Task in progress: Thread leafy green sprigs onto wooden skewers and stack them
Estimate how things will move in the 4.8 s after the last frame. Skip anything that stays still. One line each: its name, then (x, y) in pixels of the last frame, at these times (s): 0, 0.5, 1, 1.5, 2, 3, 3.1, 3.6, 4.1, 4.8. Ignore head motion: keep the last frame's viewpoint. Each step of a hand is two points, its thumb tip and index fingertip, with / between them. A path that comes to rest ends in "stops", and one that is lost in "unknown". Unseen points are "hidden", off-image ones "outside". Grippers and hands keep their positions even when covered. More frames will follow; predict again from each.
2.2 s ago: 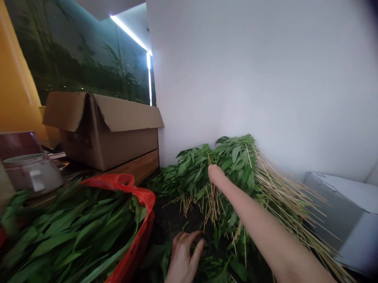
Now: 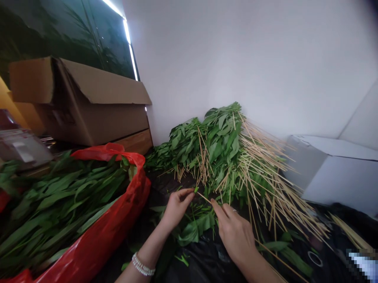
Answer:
wooden skewer: (206, 199) (205, 201) (206, 201) (207, 203) (206, 203) (217, 198) (215, 200) (209, 200) (209, 199) (204, 201)
green sprig with long broad leaf: (192, 198) (193, 201) (194, 201) (196, 202) (202, 212) (197, 216) (195, 217) (187, 227) (187, 228) (185, 235)
leafy green sprig: hidden hidden hidden hidden hidden hidden hidden (194, 201) (193, 204) (188, 207)
left hand: (195, 194)/(196, 191) (197, 194)/(198, 193) (199, 197)/(199, 195) (199, 199)/(200, 198) (207, 206)/(209, 208) (194, 204)/(188, 209) (194, 209)/(190, 211) (198, 195)/(191, 190) (197, 192)/(196, 192) (196, 195)/(196, 196)
right hand: (223, 214)/(212, 201) (223, 215)/(212, 203) (221, 215)/(211, 204) (222, 217)/(212, 207) (220, 217)/(211, 208) (230, 214)/(222, 208) (229, 215)/(220, 209) (224, 217)/(217, 214) (222, 214)/(215, 210) (222, 216)/(211, 205)

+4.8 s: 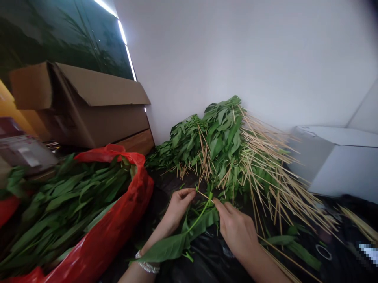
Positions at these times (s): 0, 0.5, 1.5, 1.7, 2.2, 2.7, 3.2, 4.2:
wooden skewer: (206, 197) (206, 197) (207, 200) (206, 200) (207, 201) (207, 203) (210, 204) (211, 203)
green sprig with long broad leaf: (188, 231) (188, 232) (187, 233) (186, 235) (186, 236) (187, 240) (190, 243) (190, 241)
leafy green sprig: (190, 204) (190, 205) (190, 207) (189, 207) (192, 210) (198, 215) (201, 214) (202, 212)
left hand: (198, 191)/(198, 192) (198, 193)/(199, 192) (197, 191)/(198, 190) (198, 192)/(196, 192) (199, 195)/(198, 195) (205, 200)/(205, 201) (199, 207)/(198, 202) (204, 203)/(204, 196)
right hand: (225, 211)/(213, 200) (224, 211)/(213, 200) (223, 212)/(213, 205) (224, 214)/(213, 206) (225, 216)/(213, 205) (224, 216)/(212, 205) (220, 211)/(217, 217) (222, 209)/(216, 212)

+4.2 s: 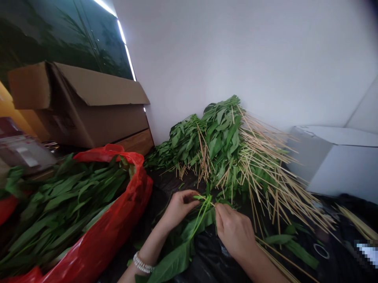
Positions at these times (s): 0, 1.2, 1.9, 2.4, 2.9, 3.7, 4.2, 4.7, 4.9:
green sprig with long broad leaf: (189, 241) (189, 239) (189, 239) (189, 240) (188, 239) (187, 241) (190, 242) (189, 252) (189, 251)
leafy green sprig: (196, 197) (196, 193) (198, 194) (199, 195) (202, 198) (197, 204) (203, 210) hidden hidden
left hand: (203, 203)/(203, 196) (200, 194)/(201, 194) (201, 197)/(203, 196) (201, 198)/(201, 200) (203, 196)/(205, 203) (201, 197)/(200, 197) (178, 179)/(182, 181) (179, 189)/(182, 181) (182, 194)/(185, 191)
right hand: (221, 209)/(215, 211) (220, 208)/(214, 203) (222, 211)/(214, 205) (222, 214)/(214, 206) (221, 212)/(212, 206) (220, 214)/(210, 211) (221, 211)/(214, 213) (216, 212)/(214, 219) (216, 212)/(213, 218)

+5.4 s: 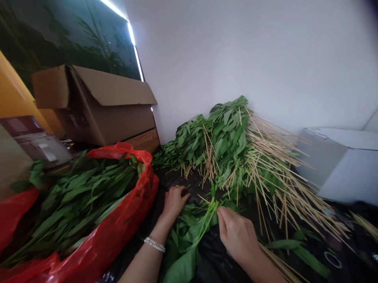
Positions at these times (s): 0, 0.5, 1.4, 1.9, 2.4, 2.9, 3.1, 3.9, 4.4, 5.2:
leafy green sprig: hidden hidden (190, 183) (200, 189) (201, 190) (202, 192) (202, 191) hidden hidden hidden
leafy green sprig: hidden hidden hidden hidden hidden hidden hidden hidden (175, 196) (197, 191)
left hand: (187, 193)/(186, 189) (184, 193)/(184, 190) (190, 182)/(189, 180) (202, 192)/(200, 190) (202, 193)/(201, 191) (204, 194)/(202, 193) (203, 194)/(202, 191) (182, 182)/(183, 187) (175, 200)/(173, 200) (200, 194)/(202, 192)

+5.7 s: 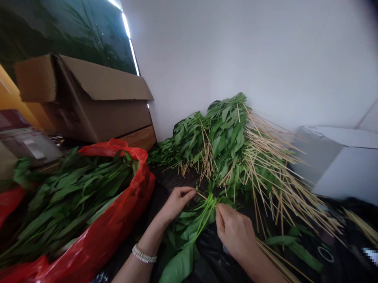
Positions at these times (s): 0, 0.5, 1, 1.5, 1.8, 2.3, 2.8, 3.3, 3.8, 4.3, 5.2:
wooden skewer: (208, 200) (209, 199) (210, 200) (209, 198) (208, 200) (208, 201) (208, 205) (200, 220) (201, 210) (192, 224) (203, 206)
green sprig with long broad leaf: (193, 243) (193, 242) (194, 241) (194, 240) (192, 244) (192, 245) (192, 249) (194, 261) (191, 257) (193, 266) (192, 254)
leafy green sprig: (196, 190) (196, 190) (197, 192) (197, 189) (195, 192) (194, 197) (201, 205) hidden hidden hidden hidden
leafy green sprig: hidden hidden hidden hidden hidden hidden hidden hidden (179, 173) (195, 196) (192, 188)
left hand: (198, 192)/(199, 195) (196, 191)/(198, 196) (199, 193)/(200, 198) (198, 191)/(199, 189) (197, 191)/(195, 190) (198, 194)/(195, 193) (202, 202)/(200, 197) (207, 219)/(210, 198) (176, 182)/(178, 169) (194, 190)/(198, 191) (195, 193)/(194, 187)
right hand: (220, 209)/(216, 211) (222, 209)/(218, 213) (223, 210)/(219, 215) (222, 208)/(218, 212) (221, 209)/(216, 213) (219, 211)/(213, 211) (218, 212)/(212, 215) (209, 229)/(203, 219) (213, 221)/(206, 217) (207, 231)/(202, 230) (216, 215)/(211, 218)

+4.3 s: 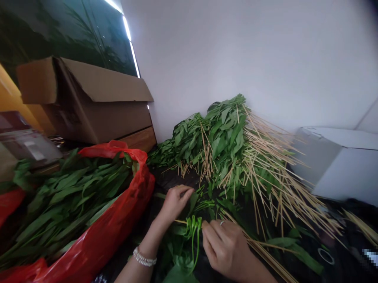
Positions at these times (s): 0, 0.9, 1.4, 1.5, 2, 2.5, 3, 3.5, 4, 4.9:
wooden skewer: (192, 225) (203, 207) (208, 199) (208, 199) (208, 200) (208, 201) (207, 204) (193, 221) (200, 209) (207, 200)
green sprig with long broad leaf: (193, 267) (191, 255) (194, 241) (193, 241) (194, 241) (193, 244) (192, 249) (190, 272) (191, 261) (193, 244)
leafy green sprig: (194, 197) (191, 189) (195, 188) (195, 188) (197, 190) (198, 191) (201, 201) hidden hidden hidden
leafy green sprig: hidden hidden hidden hidden hidden hidden hidden hidden (187, 185) (194, 190)
left hand: (194, 191)/(197, 192) (194, 194)/(194, 188) (196, 190)/(198, 188) (197, 190)/(199, 190) (197, 191)/(199, 192) (199, 193)/(198, 190) (203, 203)/(201, 202) (183, 182)/(184, 180) (187, 186)/(189, 183) (195, 191)/(195, 190)
right hand: (207, 232)/(202, 231) (216, 217)/(211, 219) (221, 209)/(216, 210) (221, 210)/(216, 209) (221, 209)/(216, 210) (220, 210)/(215, 212) (218, 214)/(212, 213) (207, 229)/(204, 236) (214, 219)/(208, 220) (220, 211)/(215, 212)

